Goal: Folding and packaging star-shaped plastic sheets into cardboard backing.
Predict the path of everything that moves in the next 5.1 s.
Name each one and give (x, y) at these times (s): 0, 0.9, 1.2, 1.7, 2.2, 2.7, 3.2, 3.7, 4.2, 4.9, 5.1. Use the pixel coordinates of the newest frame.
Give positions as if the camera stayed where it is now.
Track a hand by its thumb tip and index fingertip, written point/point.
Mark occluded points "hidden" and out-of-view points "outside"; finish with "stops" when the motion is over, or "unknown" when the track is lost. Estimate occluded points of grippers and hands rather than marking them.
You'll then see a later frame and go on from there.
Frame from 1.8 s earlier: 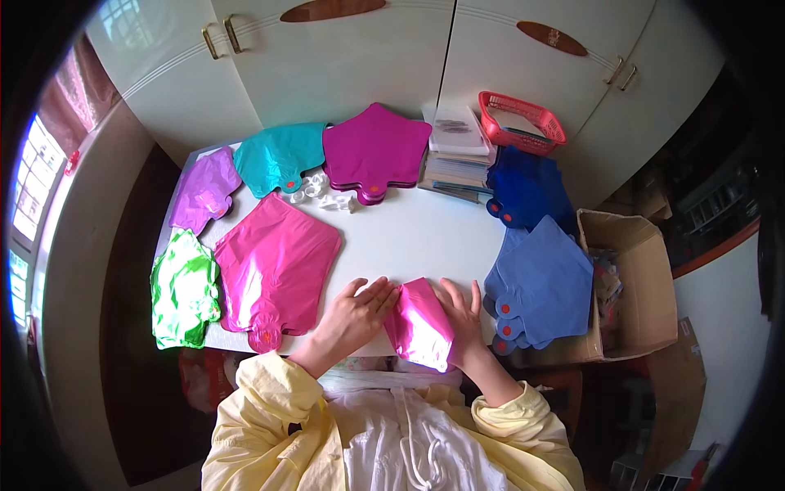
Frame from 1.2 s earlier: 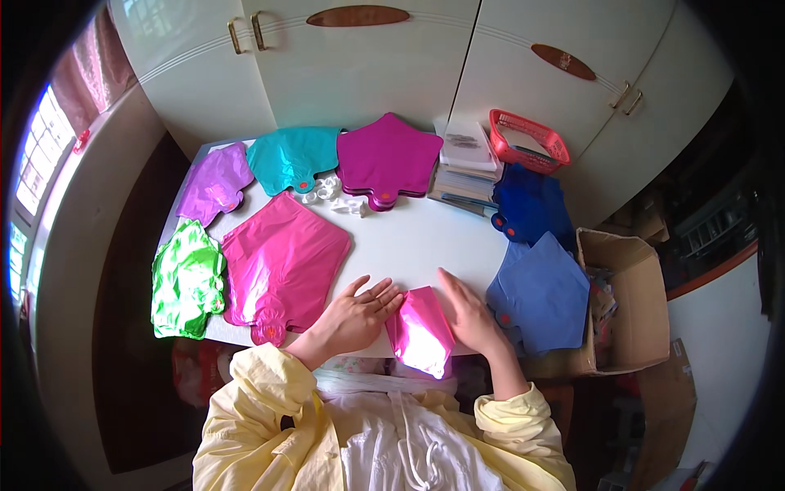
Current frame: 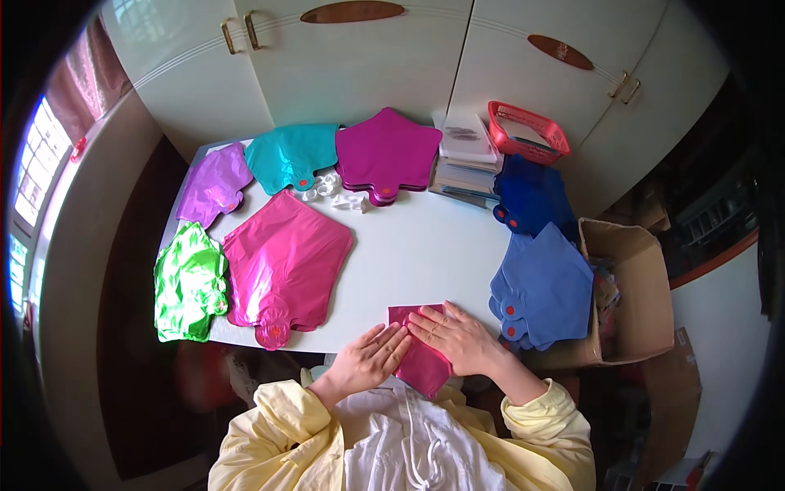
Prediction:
folded pink foil star balloon: (421, 351) (408, 356) (410, 356) (413, 359) (410, 357) (410, 363) (409, 359) (409, 354) (416, 303) stops
left hand: (392, 357)/(407, 335) (383, 349)/(382, 353) (383, 350)/(380, 355) (389, 355)/(383, 358) (384, 351)/(375, 357) (387, 357)/(383, 357) (383, 351)/(375, 355) (386, 345)/(381, 346) (394, 286)/(391, 279) (392, 292)/(390, 280) (396, 298)/(398, 272)
right hand: (434, 352)/(413, 326) (439, 342)/(430, 355) (437, 340)/(432, 342) (437, 335)/(440, 340) (440, 343)/(444, 340) (437, 339)/(436, 331) (432, 349)/(436, 341) (432, 340)/(433, 339) (433, 285)/(433, 286) (434, 287)/(436, 278) (434, 286)/(437, 278)

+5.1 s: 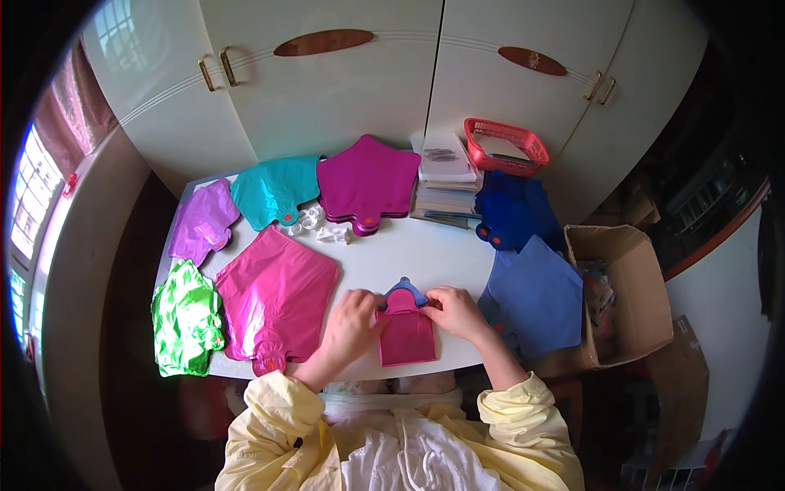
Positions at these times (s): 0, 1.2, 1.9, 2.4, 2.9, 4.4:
left hand: (386, 324)/(385, 299) (388, 343)/(391, 321) (377, 324)/(382, 318) (389, 318)/(387, 315) (388, 318)/(387, 316) (382, 341)/(392, 323)

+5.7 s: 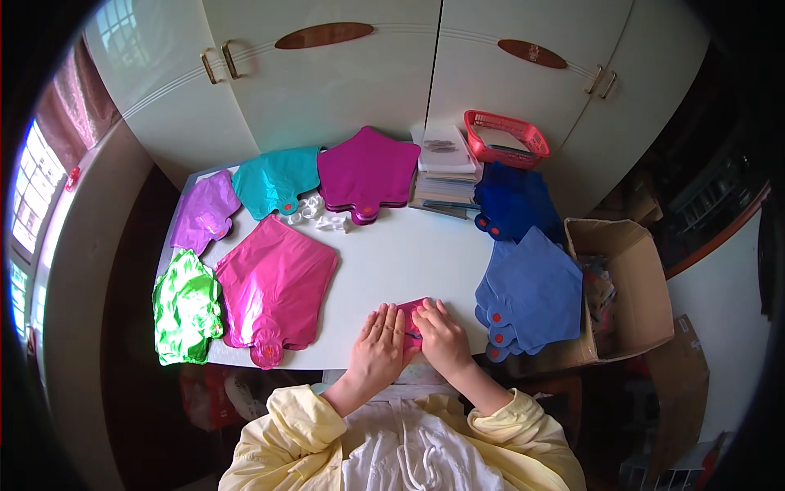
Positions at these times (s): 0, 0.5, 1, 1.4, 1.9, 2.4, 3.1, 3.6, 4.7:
folded pink foil star balloon: (411, 325) (405, 323) (399, 328) (399, 330) (398, 331) (399, 331) (401, 330) (401, 330) (409, 361)
cardboard backing card with blue flap: hidden hidden hidden hidden hidden hidden (438, 212) (436, 217) (413, 287)
left hand: (415, 347)/(399, 311) (412, 346)/(410, 317) (390, 344)/(385, 342) (418, 224)/(426, 212) (422, 241)/(433, 220) (420, 242)/(431, 220) (427, 233)/(427, 227) (427, 232)/(424, 232) (378, 331)/(384, 323)
right hand: (420, 322)/(418, 313) (420, 332)/(413, 305) (404, 351)/(405, 313) (393, 360)/(403, 313) (396, 357)/(404, 314) unknown

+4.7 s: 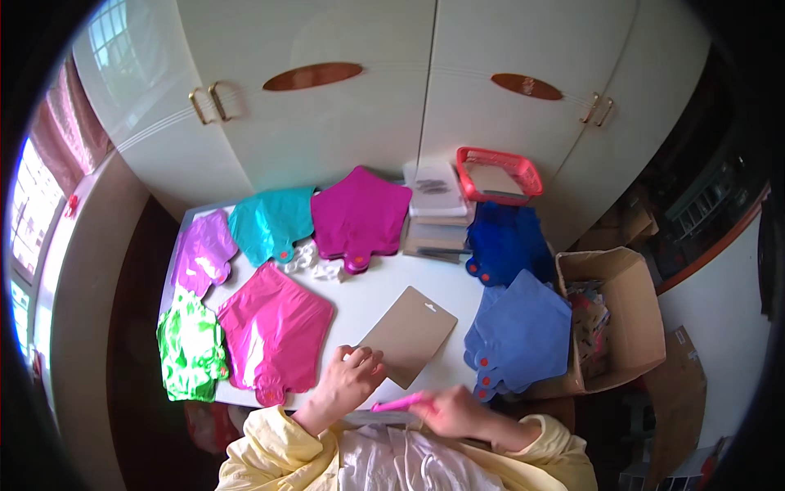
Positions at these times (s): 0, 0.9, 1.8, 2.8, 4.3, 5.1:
folded pink foil star balloon: (402, 403) (396, 348) (395, 346) (391, 346) (400, 348) (406, 346)
small white ribbon coil: hidden hidden hidden hidden (330, 276) (331, 254)
left hand: (373, 376)/(379, 369) (382, 393)/(385, 368) (389, 398)/(390, 364) (394, 404)/(395, 365) (418, 417)/(420, 368) (419, 409)/(423, 367)
right hand: (417, 412)/(415, 401) (390, 342)/(392, 336) (386, 346)/(401, 337) (393, 330)/(389, 306) (339, 286)/(333, 275) (337, 258)/(336, 257)

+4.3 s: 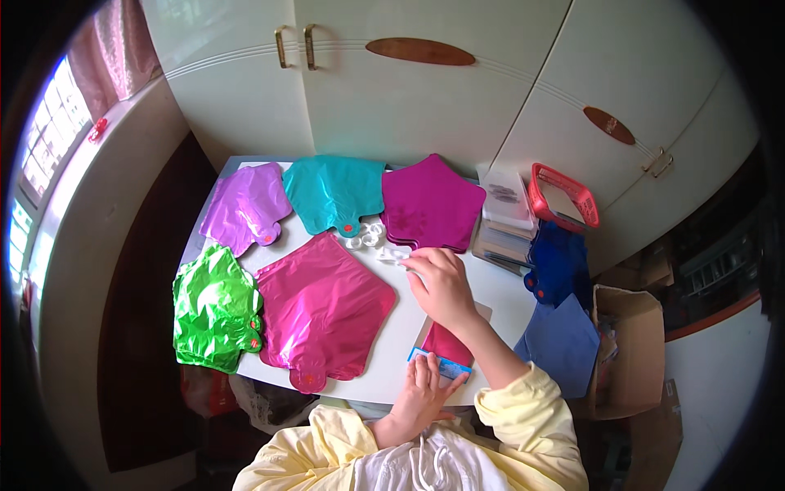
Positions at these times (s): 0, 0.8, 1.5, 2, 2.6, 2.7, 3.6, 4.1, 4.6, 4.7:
small white ribbon coil: (404, 263) (400, 239) (452, 316) (452, 326) hidden hidden hidden hidden hidden hidden
left hand: (450, 418)/(465, 370) (452, 410)/(468, 369) (447, 409)/(468, 369) (448, 408)/(469, 369) (446, 409)/(468, 370) (446, 409)/(468, 370) (436, 382)/(457, 363) (436, 374)/(445, 357) stops
right hand: (411, 275)/(407, 263) (406, 245)/(404, 242) (457, 323)/(460, 299) (451, 332)/(445, 324) (448, 338)/(445, 333) (448, 337)/(446, 336) (425, 310)/(432, 294) (421, 305)/(427, 287) (398, 258)/(403, 258) (401, 256)/(408, 244)

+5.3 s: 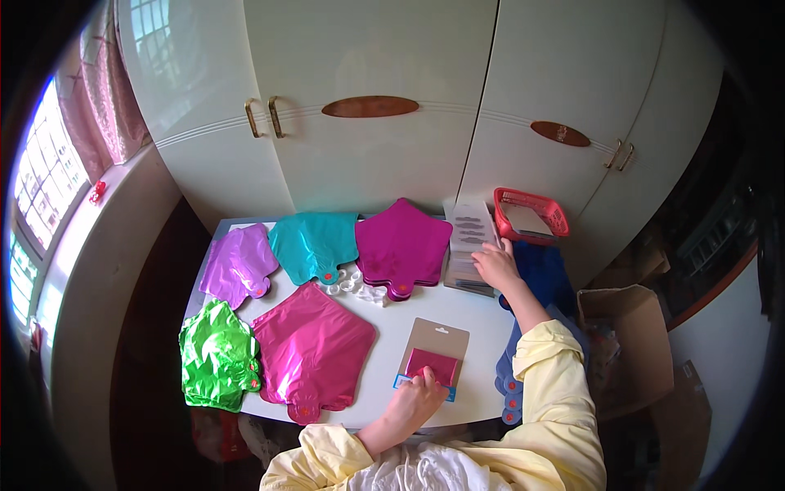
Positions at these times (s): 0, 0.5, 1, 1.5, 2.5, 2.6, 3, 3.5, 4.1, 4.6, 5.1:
folded pink foil star balloon: (432, 368) (432, 368) (414, 364) (420, 368) (417, 374) (421, 375) (432, 383) (433, 378) (431, 373) (431, 371) (427, 357)
cardboard backing card with blue flap: (433, 357) (433, 357) (418, 353) (422, 357) (421, 363) (424, 365) (436, 372) (436, 366) (434, 362) (433, 360) (437, 346)
clear plastic bag with printed text: (472, 237) (472, 306) (478, 311) (477, 314) (477, 318) (476, 318) (458, 325) (455, 326) (457, 313) (454, 326) (444, 331)
left hand: (429, 396)/(433, 384) (429, 392)/(438, 383) (410, 394)/(416, 382) (417, 393)/(424, 384) (412, 398)/(423, 390) (414, 401)/(425, 393) (424, 408)/(434, 400) (424, 404)/(435, 395) (423, 400)/(433, 391) (423, 396)/(433, 389) (425, 385)/(436, 376)
right hand: (476, 266)/(476, 256) (469, 323)/(471, 319) (472, 330)/(473, 325) (470, 336)/(470, 330) (468, 336)/(467, 332) (465, 335)/(463, 332) (449, 343)/(446, 338) (450, 349)/(450, 349) (450, 356)/(453, 358) (435, 348)/(439, 350) (432, 355)/(435, 354)

